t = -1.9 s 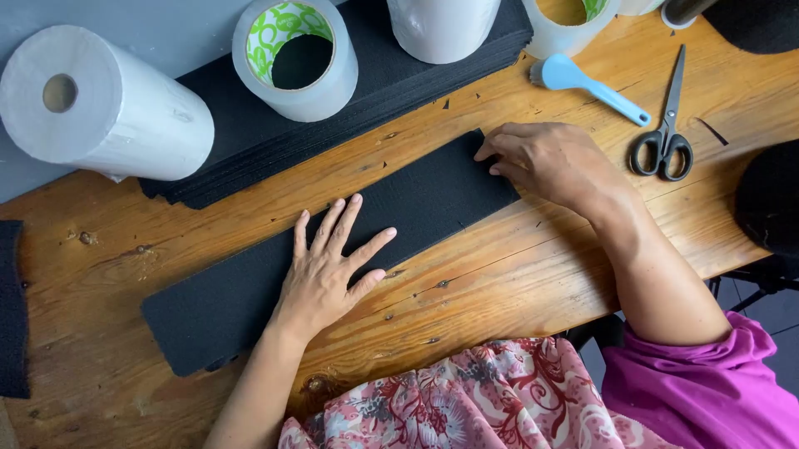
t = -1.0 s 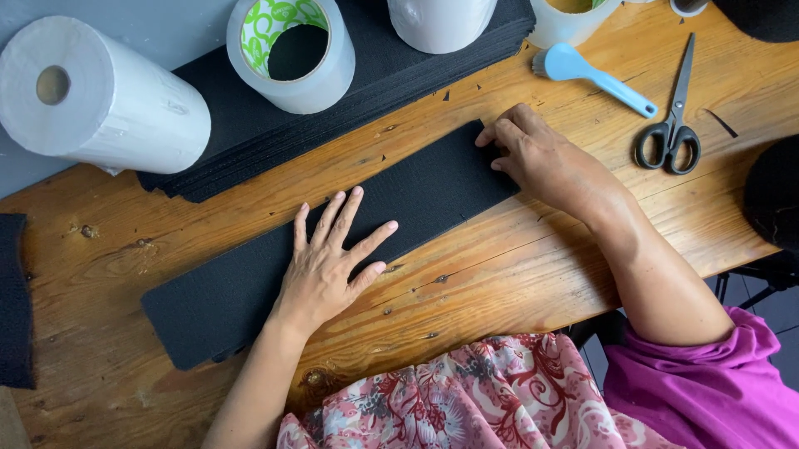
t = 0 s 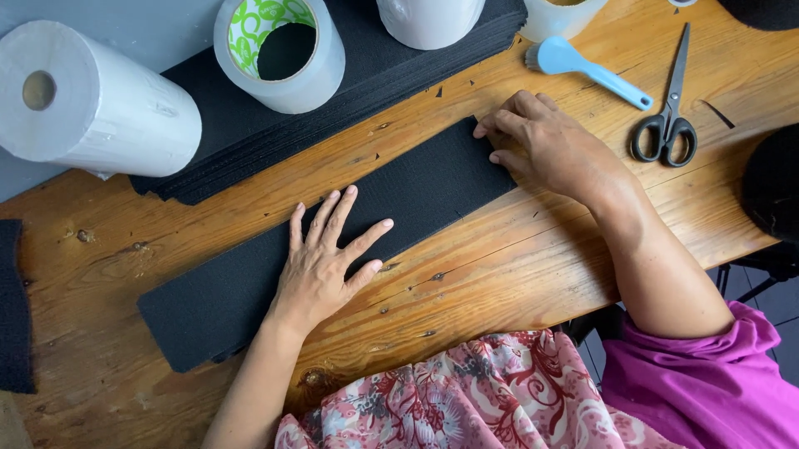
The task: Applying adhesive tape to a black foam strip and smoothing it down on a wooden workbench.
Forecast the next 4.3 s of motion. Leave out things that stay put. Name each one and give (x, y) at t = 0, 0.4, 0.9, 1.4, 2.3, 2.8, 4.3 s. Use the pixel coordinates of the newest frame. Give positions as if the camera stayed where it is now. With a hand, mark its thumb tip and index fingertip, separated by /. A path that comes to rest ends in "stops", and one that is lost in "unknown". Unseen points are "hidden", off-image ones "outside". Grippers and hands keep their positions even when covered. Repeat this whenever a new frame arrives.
black foam strip with embossed logo: (330, 242) (330, 241) (330, 241) (328, 243) (329, 243) (349, 232) (345, 238)
left hand: (379, 263)/(392, 222) (379, 261)/(391, 219) (380, 260)/(390, 218) (378, 263)/(389, 225) (379, 264)/(391, 225) (396, 250)/(410, 213) (442, 235)/(465, 191)
right hand: (488, 157)/(484, 133) (500, 126)/(480, 132) (486, 173)/(478, 130) (480, 164)/(486, 129) (487, 162)/(489, 128) (499, 151)/(508, 122) (504, 149)/(513, 123)

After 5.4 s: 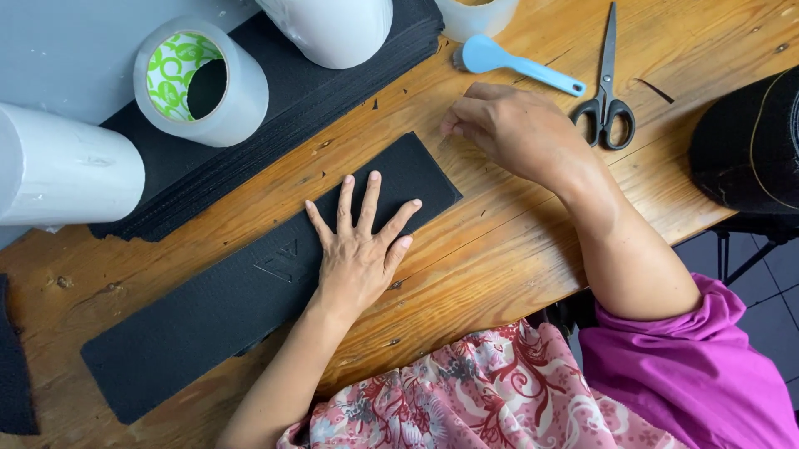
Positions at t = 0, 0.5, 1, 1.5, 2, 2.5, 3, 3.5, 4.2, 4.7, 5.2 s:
left hand: (410, 240)/(419, 200) (413, 228)/(415, 199) (422, 225)/(434, 183) stops
right hand: (459, 125)/(450, 129) (435, 140)/(417, 148) (439, 153)/(424, 151) (463, 197)/(436, 142) (460, 203)/(432, 134) (460, 203)/(432, 139) (458, 191)/(438, 147) (437, 134)/(431, 129) (428, 173)/(409, 133) (467, 211)/(399, 143) (461, 206)/(405, 142)

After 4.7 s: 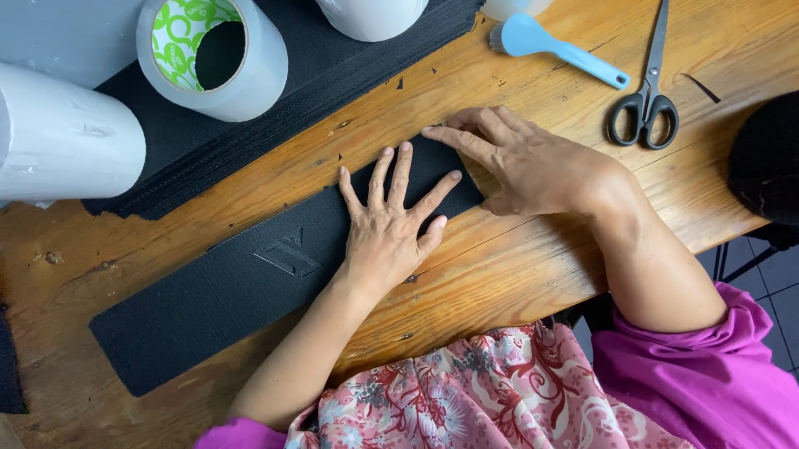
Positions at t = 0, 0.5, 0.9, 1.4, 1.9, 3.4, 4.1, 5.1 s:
right hand: (492, 207)/(427, 130) (485, 201)/(431, 130) (485, 200)/(431, 128) (476, 150)/(467, 114) (452, 130)/(442, 119) (462, 164)/(446, 136) (463, 134)/(452, 130) (482, 101)/(459, 100)

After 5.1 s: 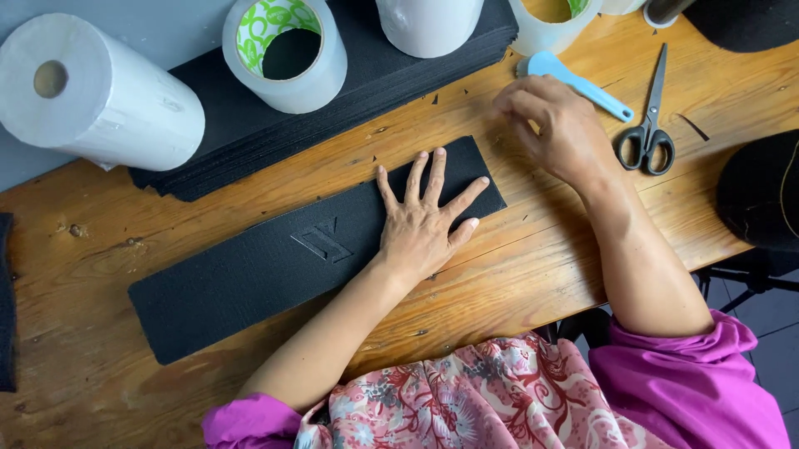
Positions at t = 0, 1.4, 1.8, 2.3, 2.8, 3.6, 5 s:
clear tape roll with green core: (553, 19) (553, 19) (555, 13) outside (518, 130) (471, 183) (469, 178)
left hand: (474, 222)/(486, 177) (474, 222)/(487, 177) (472, 220)/(485, 177) (472, 218)/(486, 175) (473, 222)/(436, 141) (473, 226)/(431, 134) (454, 227)/(432, 143)
right hand: (514, 116)/(494, 113) (565, 61)/(569, 30) (572, 49)/(565, 16) (618, 33)/(616, 6) (565, 162)/(556, 148) (504, 218)/(488, 192) (451, 224)/(447, 199)

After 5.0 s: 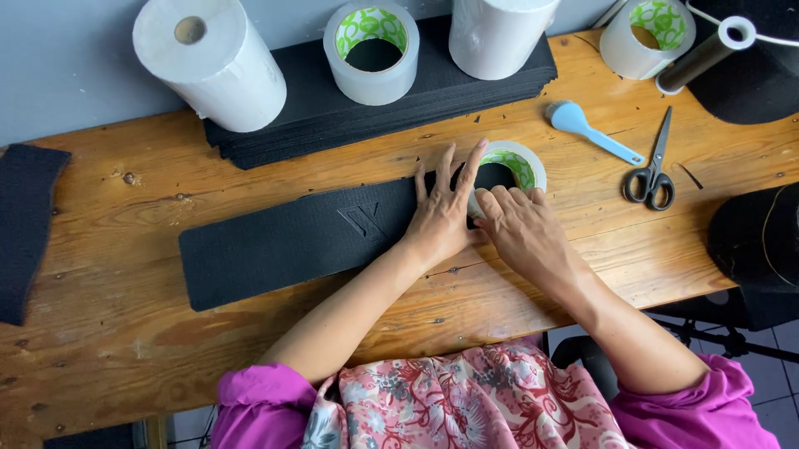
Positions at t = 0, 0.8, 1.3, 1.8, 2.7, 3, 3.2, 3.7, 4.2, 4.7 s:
black foam strip with embossed logo: (356, 228) (432, 199) (431, 199) (430, 200) (429, 199) (428, 199) (426, 204) (421, 207) (411, 211) (413, 212)
clear tape roll with green core: (506, 181) (576, 171) stops
left hand: (481, 227)/(482, 144) (385, 259)/(371, 195) (389, 249)/(375, 197) (401, 276)/(400, 265) (448, 241)/(426, 234) (428, 243)/(416, 229) (406, 252)/(386, 216) (313, 275)/(266, 193) (241, 296)/(245, 208) (291, 291)/(274, 235)
right hand: (481, 224)/(481, 200) (553, 203)/(560, 183) (508, 218)/(520, 169) (458, 239)/(461, 181) (453, 250)/(460, 182) (452, 247)/(458, 181) stops

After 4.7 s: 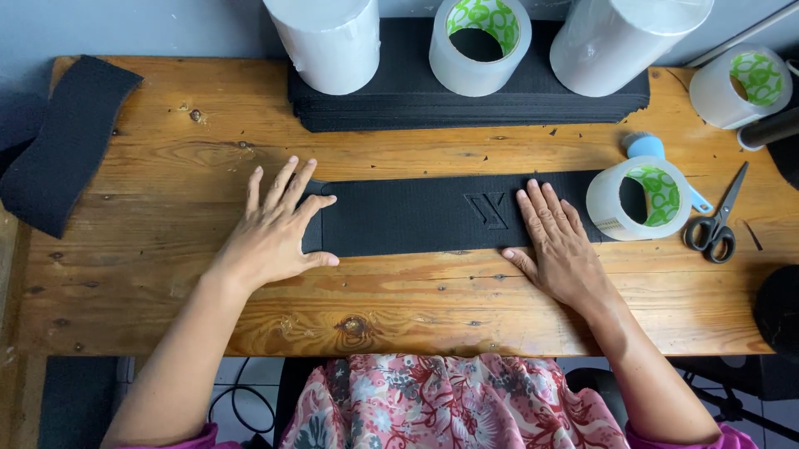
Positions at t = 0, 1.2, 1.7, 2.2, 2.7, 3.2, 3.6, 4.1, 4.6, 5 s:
black foam strip with embossed logo: (474, 212) (474, 213) (473, 212) (464, 212) (464, 212) (465, 213) (463, 214) (479, 219) (522, 222) (542, 216)
clear tape roll with green core: (638, 198) (638, 198) (638, 198) (638, 198) (638, 198) (638, 198) (638, 198) (652, 210) (693, 209) (710, 196)
light blue brush: (652, 153) (652, 153) (652, 153) (652, 153) (652, 153) (652, 153) (652, 153) (652, 153) (663, 153) (668, 146)
left hand: (338, 264)/(331, 205) (330, 255)/(330, 202) (330, 256)/(332, 201) (330, 258)/(331, 191) (331, 257)/(335, 203) (332, 260)/(335, 204) (335, 259)/(332, 205) (341, 263)/(347, 210) (389, 268)/(390, 214) (410, 271)/(409, 216)
right hand: (503, 254)/(519, 193) (503, 257)/(520, 194) (496, 261)/(519, 191) (451, 260)/(465, 185) (442, 259)/(451, 178) (430, 265)/(437, 187) (352, 284)/(339, 203) (361, 283)/(351, 207) (407, 287)/(396, 214) (430, 292)/(415, 216)

